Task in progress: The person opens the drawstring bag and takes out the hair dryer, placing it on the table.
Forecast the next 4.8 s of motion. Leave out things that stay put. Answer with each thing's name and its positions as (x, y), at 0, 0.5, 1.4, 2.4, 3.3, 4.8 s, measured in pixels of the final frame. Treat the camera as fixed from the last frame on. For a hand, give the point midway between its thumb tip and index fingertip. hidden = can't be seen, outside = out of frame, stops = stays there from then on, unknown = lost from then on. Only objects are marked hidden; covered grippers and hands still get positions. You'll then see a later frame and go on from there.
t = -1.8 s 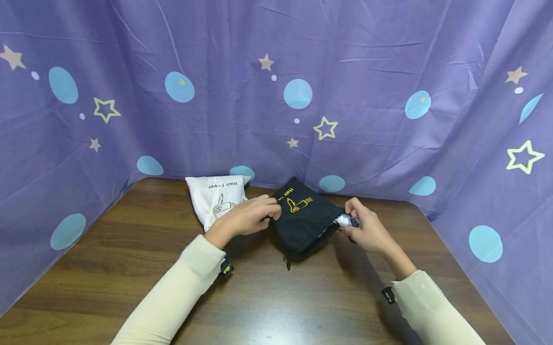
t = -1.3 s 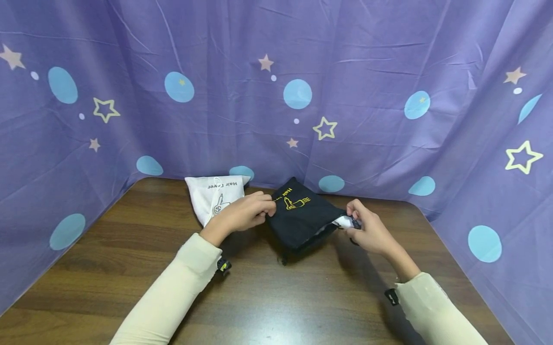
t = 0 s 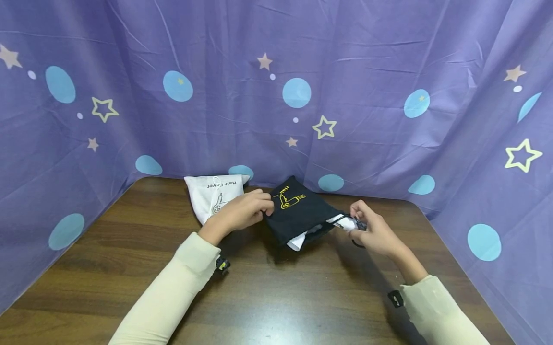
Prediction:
black drawstring bag: (299, 211) (298, 212) (299, 213) (297, 222) (298, 229) (294, 234)
left hand: (258, 214) (264, 221) (264, 223) (294, 202) (295, 202) (293, 206)
right hand: (345, 225) (343, 227) (347, 229) (345, 231) (348, 233) (355, 235)

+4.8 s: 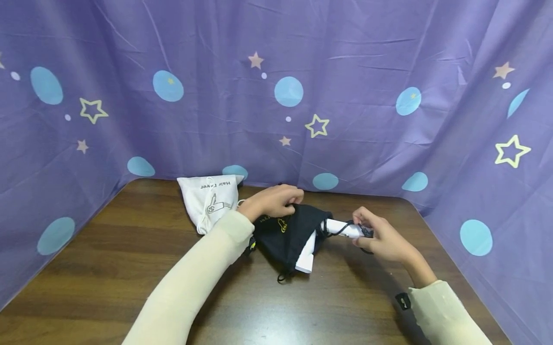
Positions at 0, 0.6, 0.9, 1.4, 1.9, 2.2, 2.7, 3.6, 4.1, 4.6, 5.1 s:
black drawstring bag: (289, 234) (286, 233) (286, 232) (283, 232) (284, 231) (283, 231) (284, 232) (286, 231) (286, 230) (285, 231) (278, 218)
left hand: (287, 206) (285, 204) (290, 207) (285, 204) (282, 203) (288, 205) (290, 205) (292, 203) (292, 203) (295, 204) (297, 242)
right hand: (349, 234) (357, 233) (356, 234) (357, 234) (360, 234) (359, 233) (360, 233) (364, 234) (371, 232) stops

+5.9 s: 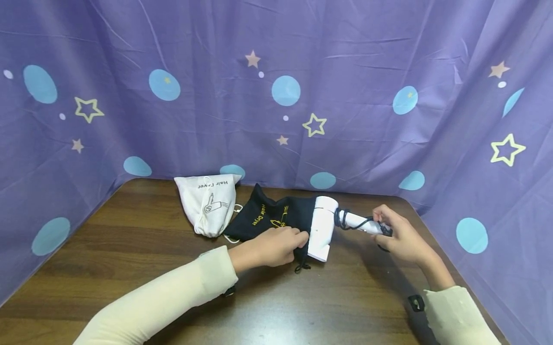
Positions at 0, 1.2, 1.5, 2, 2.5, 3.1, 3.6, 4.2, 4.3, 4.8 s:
white hair dryer: (334, 220) (358, 208) (364, 205) (375, 203) (382, 199) stops
left hand: (289, 249) (287, 255) (287, 256) (287, 258) stops
right hand: (369, 230) (389, 224) (392, 222) (396, 219) (398, 214) (398, 218) (394, 221) stops

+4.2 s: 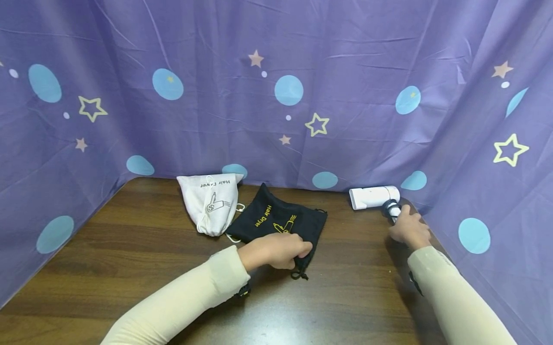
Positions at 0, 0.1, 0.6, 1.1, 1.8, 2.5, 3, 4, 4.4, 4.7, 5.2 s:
black drawstring bag: (280, 222) (280, 222) (280, 222) (280, 223) (281, 222) (280, 223) (281, 222) (295, 229) (297, 228) (300, 228) (307, 229)
left hand: (288, 260) (287, 260) (287, 261) (287, 261) (290, 260) (291, 259) (289, 257) (254, 236) (254, 238) (257, 239) (262, 241)
right hand: (394, 223) (394, 223) (394, 222) (372, 212) (327, 207) (313, 210) (314, 211) (323, 216) (326, 217) (329, 217) (335, 219)

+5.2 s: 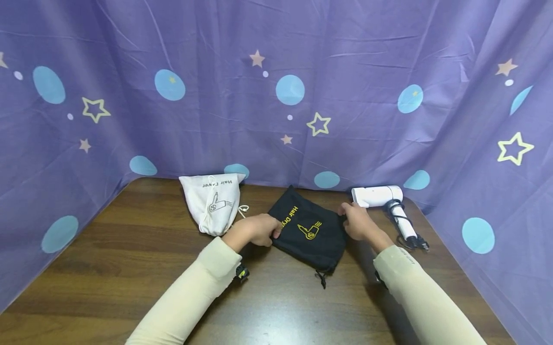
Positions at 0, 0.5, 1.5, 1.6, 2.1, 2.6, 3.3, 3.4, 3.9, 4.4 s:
black drawstring bag: (308, 229) (312, 229) (330, 232) (332, 232) (338, 230) stops
left hand: (264, 241) (274, 242) (292, 243) (294, 243) (299, 239) (279, 224) (236, 202) (231, 200) (219, 202) (220, 205)
right hand: (337, 219) (341, 219) (360, 221) (362, 222) (368, 222) (376, 222) stops

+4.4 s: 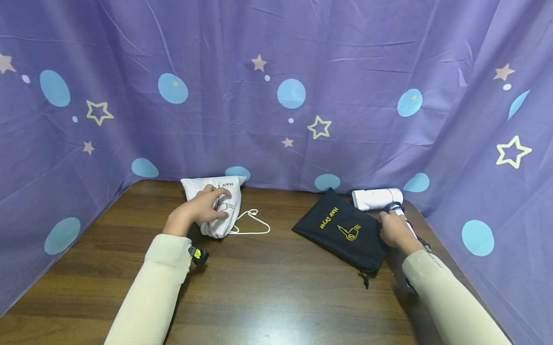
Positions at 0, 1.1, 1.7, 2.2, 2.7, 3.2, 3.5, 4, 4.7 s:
white drawstring bag: (214, 204) (218, 205) (223, 206) (228, 208) (235, 209) (238, 210) (240, 210) (245, 212) (253, 215)
left hand: (222, 206) (228, 210) (233, 212) (238, 214) (245, 216) (248, 218) (249, 218) (255, 221) (265, 226)

